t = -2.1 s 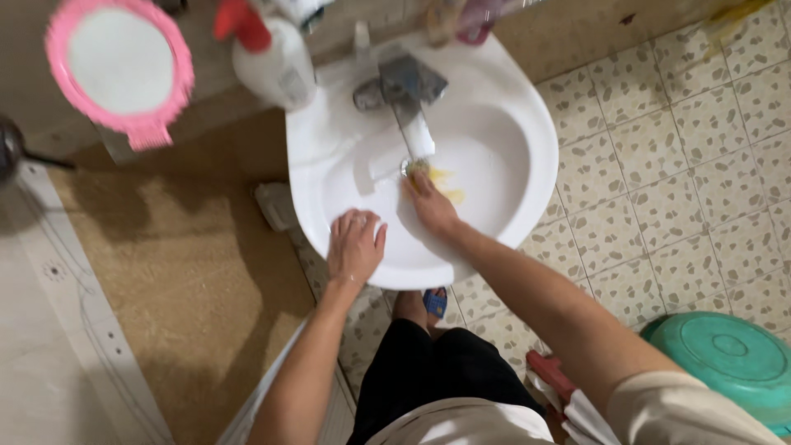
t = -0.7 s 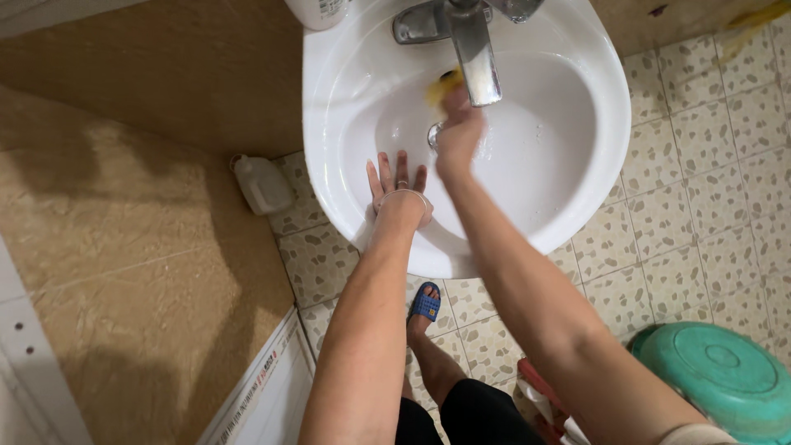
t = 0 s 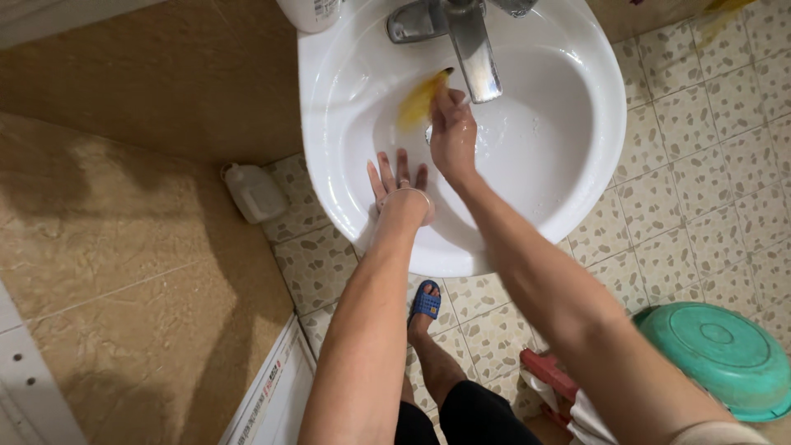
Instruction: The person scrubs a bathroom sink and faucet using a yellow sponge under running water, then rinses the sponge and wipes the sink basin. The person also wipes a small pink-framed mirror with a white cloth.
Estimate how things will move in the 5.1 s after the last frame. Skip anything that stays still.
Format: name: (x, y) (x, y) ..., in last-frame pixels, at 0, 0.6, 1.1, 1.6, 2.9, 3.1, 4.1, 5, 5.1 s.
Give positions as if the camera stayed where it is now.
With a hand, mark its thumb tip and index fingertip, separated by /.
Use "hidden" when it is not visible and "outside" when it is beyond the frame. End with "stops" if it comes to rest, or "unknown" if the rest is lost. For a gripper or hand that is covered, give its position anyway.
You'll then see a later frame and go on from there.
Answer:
yellow mesh sponge: (423, 96) (423, 91) (419, 84) (424, 100) (427, 95) (417, 105) (428, 90) (439, 106) (439, 110)
left hand: (420, 196)/(418, 170) (415, 201)/(414, 182) (422, 207)/(418, 171) (417, 212)/(410, 171) (415, 210)/(409, 170) (415, 208)/(406, 178) (405, 202)/(412, 163) (412, 187)/(412, 154) (415, 183)/(412, 150)
right hand: (437, 100)/(434, 72) (442, 93)/(435, 79) (455, 85)/(449, 77) (453, 113)/(437, 84) (442, 117)/(423, 87) (421, 111)/(419, 85) (424, 98)/(425, 95) (440, 99)/(431, 96) (446, 97)/(432, 103)

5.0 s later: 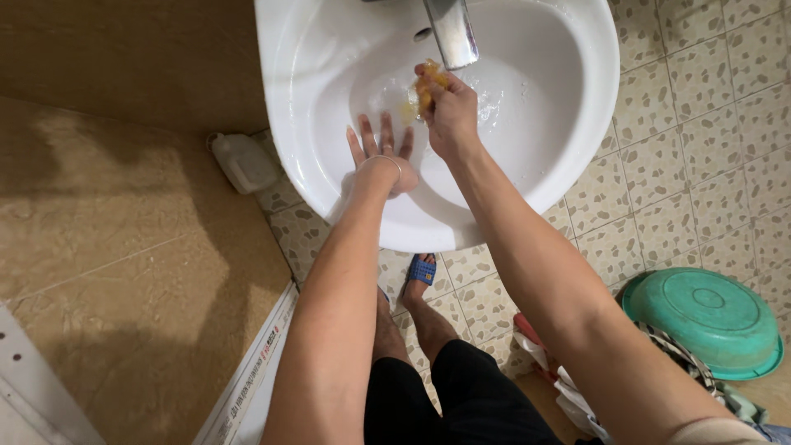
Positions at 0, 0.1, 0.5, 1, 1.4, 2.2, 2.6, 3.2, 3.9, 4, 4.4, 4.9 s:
yellow mesh sponge: (428, 84) (429, 88) (390, 86) (358, 118) (390, 174) (403, 206) (382, 193) (402, 189) (414, 190) (407, 186) (399, 188) (412, 201)
left hand: (402, 173)/(403, 137) (406, 168)/(403, 133) (384, 86)/(395, 76) (356, 105)/(356, 116) (395, 178)/(385, 163) (389, 199)/(383, 198) (375, 188)/(374, 183) (393, 186)/(390, 191) (388, 184)/(385, 185) (390, 178)/(396, 179) (384, 172)/(387, 166) (399, 179)/(392, 188)
right hand: (428, 76)/(418, 73) (435, 73)/(420, 81) (399, 87)/(392, 78) (394, 133)/(388, 109) (396, 166)/(389, 160) (395, 197)/(399, 187) (391, 191)/(389, 179) (406, 174)/(404, 170) (412, 157)/(408, 159) (405, 157)/(400, 164) (394, 178)/(387, 174) (413, 179)/(396, 179)

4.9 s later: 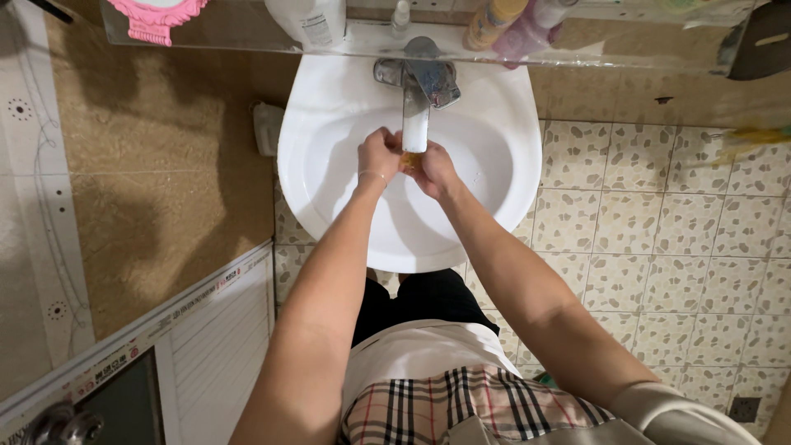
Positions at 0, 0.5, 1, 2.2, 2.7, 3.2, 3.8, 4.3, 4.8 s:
yellow mesh sponge: (410, 161) (449, 136) (429, 141) (437, 117) (404, 156) (409, 144) (437, 108) (439, 103) (433, 114)
left hand: (402, 137)/(395, 146) (395, 161)/(385, 152) (392, 160)/(387, 157) (397, 150)/(410, 137) (391, 142)/(392, 142) (408, 148)/(395, 133) (406, 148)/(394, 138) (404, 147)/(400, 143) (400, 152)/(397, 150)
right hand: (414, 140)/(399, 137) (444, 129)/(451, 122) (442, 130)/(439, 122) (447, 134)/(443, 108) (408, 146)/(417, 138) (427, 137)/(423, 135) (437, 116)/(445, 105) (458, 107)/(459, 104) (443, 132)/(440, 108)

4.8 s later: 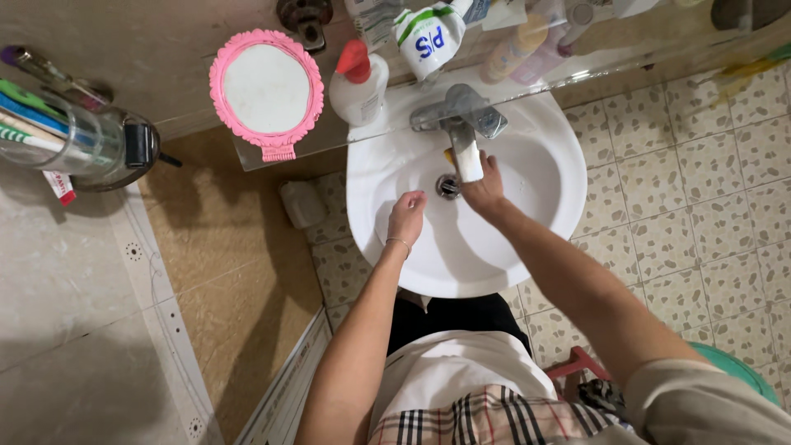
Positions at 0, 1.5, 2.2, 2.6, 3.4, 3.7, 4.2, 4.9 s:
yellow mesh sponge: (451, 156) (441, 176) (432, 177) (422, 189) hidden hidden (417, 214) (430, 203)
chrome faucet lever: (477, 112) (477, 112) (477, 112) (477, 112) (448, 158) (460, 170) stops
left hand: (425, 194)/(422, 192) (424, 203)/(423, 202) (422, 179)/(430, 178) (422, 187)/(428, 179) (429, 199)/(430, 206) (415, 204)/(416, 215) (402, 199)/(425, 210) (390, 197)/(393, 201)
right hand: (462, 171)/(457, 150) (448, 160)/(448, 167) (444, 175)/(440, 166) (435, 196)/(445, 178) (435, 208)/(441, 167) (440, 200)/(454, 168) (420, 227)/(425, 203) (463, 197)/(454, 203)

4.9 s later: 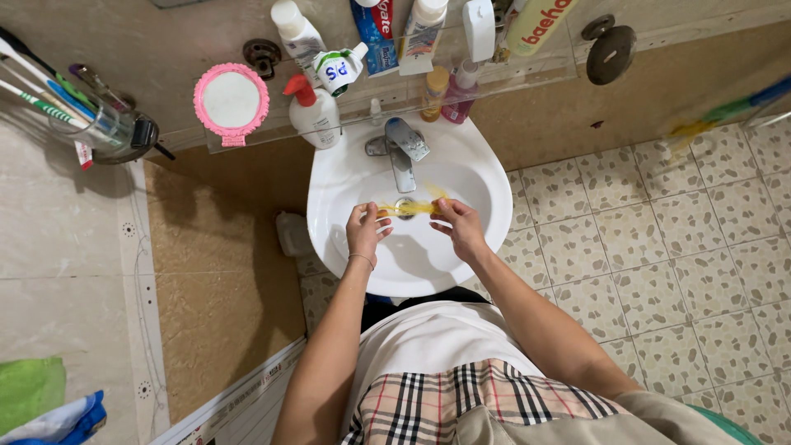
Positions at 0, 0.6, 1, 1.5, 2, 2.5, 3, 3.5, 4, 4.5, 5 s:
yellow mesh sponge: (410, 208) (433, 213) (440, 206) (524, 192) (786, 407) outside outside hidden hidden hidden hidden
left hand: (371, 204)/(375, 208) (437, 230)/(432, 206) (423, 190)/(434, 191) (519, 175)/(536, 166) outside outside outside unknown
right hand: (441, 200)/(433, 206) (447, 198)/(447, 196) (479, 208)/(474, 197) (548, 220)/(569, 193) (783, 430)/(787, 414) outside outside unknown

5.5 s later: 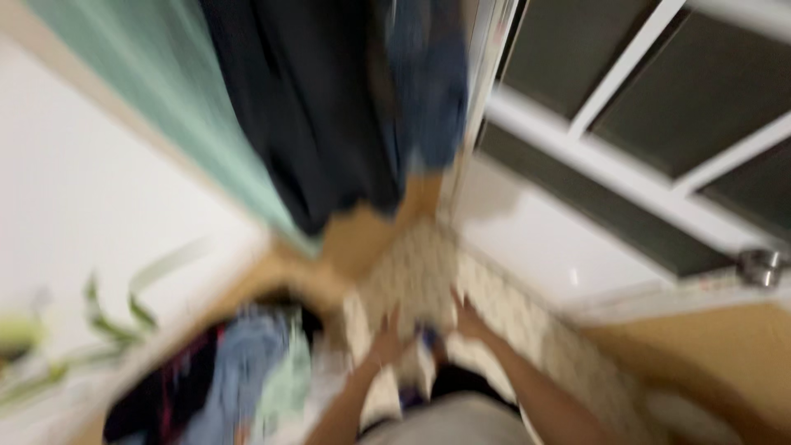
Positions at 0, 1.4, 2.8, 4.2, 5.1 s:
white cloth: hidden (373, 354) (739, 347) outside outside
left hand: (415, 335)/(402, 299) (397, 362)/(385, 361) (725, 363)/(718, 342) outside outside
right hand: (438, 325)/(448, 281) (497, 311)/(495, 306) (770, 357)/(759, 340) outside outside

